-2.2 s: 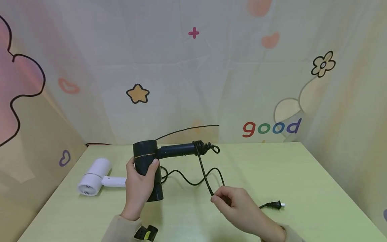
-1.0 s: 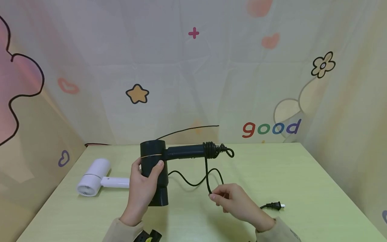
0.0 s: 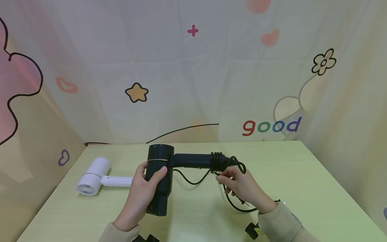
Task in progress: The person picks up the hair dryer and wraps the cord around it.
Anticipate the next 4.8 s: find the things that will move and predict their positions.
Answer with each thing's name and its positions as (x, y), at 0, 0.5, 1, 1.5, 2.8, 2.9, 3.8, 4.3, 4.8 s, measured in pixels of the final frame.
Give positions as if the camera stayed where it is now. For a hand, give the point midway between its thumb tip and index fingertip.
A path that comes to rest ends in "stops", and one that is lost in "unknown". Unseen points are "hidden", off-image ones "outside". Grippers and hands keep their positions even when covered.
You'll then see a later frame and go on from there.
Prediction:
black hair dryer: (176, 161) (181, 168) (183, 175) (184, 178) (178, 166) (177, 165) (171, 158) (170, 157) (169, 156)
left hand: (165, 160) (169, 165) (172, 169) (173, 171) (167, 161) (166, 160) (160, 157) (159, 156) (158, 155)
right hand: (217, 175) (227, 169) (227, 166) (227, 167) (222, 175) (221, 175) (213, 179) (210, 177) (209, 175)

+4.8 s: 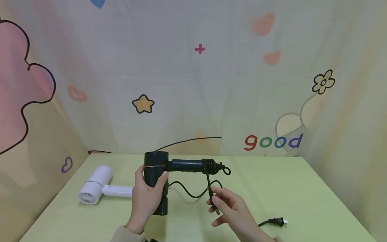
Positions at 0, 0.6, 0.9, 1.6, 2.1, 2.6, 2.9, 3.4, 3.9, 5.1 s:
black hair dryer: (172, 165) (174, 166) (176, 168) (186, 182) (192, 192) (198, 194) (202, 187) (210, 187) (220, 186) (251, 176)
left hand: (161, 164) (163, 164) (165, 167) (175, 176) (180, 179) (187, 179) (190, 174) (200, 172) (210, 171) (198, 168)
right hand: (211, 187) (207, 194) (208, 193) (219, 191) (223, 192) (222, 194) (218, 194) (224, 200) (234, 197) (261, 188)

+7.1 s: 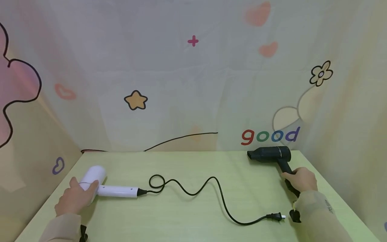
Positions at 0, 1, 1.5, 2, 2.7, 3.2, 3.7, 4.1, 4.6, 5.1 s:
white hair dryer: (102, 191) (105, 191) (103, 190) (107, 189) (111, 185) (116, 183) (123, 179) (127, 177) (130, 176) (138, 166)
left hand: (94, 175) (102, 186) (102, 185) (103, 182) (107, 178) (111, 175) (117, 171) (122, 168) (125, 167) (134, 160)
right hand: (283, 171) (284, 173) (273, 164) (250, 167) (224, 171) unknown

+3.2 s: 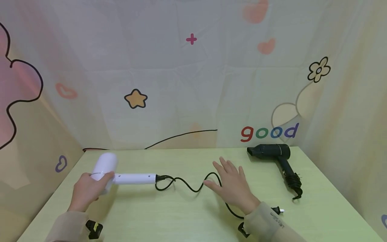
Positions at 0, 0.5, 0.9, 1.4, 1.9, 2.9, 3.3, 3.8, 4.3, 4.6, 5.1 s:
white hair dryer: (117, 179) (124, 175) (129, 173) (132, 172) (140, 163) (146, 176) (146, 171) (146, 164) (149, 162) stops
left hand: (112, 172) (118, 168) (124, 165) (126, 164) (135, 157) (139, 164) (138, 162) (137, 157) (140, 154) stops

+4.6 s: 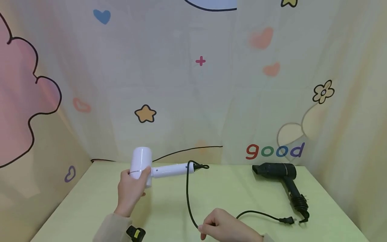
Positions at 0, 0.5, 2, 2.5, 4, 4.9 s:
white hair dryer: (155, 172) (156, 172) (161, 189) (158, 198) (161, 206) (163, 195)
left hand: (146, 166) (148, 165) (157, 176) (156, 182) (157, 188) (155, 181)
right hand: (203, 226) (200, 230) (211, 198) (214, 184) (217, 167) (213, 184)

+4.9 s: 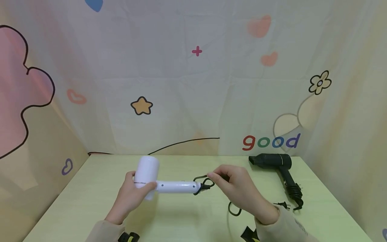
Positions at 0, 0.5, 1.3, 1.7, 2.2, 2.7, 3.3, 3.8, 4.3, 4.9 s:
white hair dryer: (160, 186) (159, 178) (157, 173) (159, 175) (159, 177) (158, 182) (161, 194) (166, 209) (168, 209) (168, 198)
left hand: (152, 173) (152, 168) (150, 166) (151, 167) (151, 167) (153, 170) (159, 178) (166, 189) (167, 189) (163, 181)
right hand: (210, 175) (208, 191) (201, 203) (201, 198) (204, 193) (212, 183) (215, 178) (214, 173) (212, 169) (213, 169)

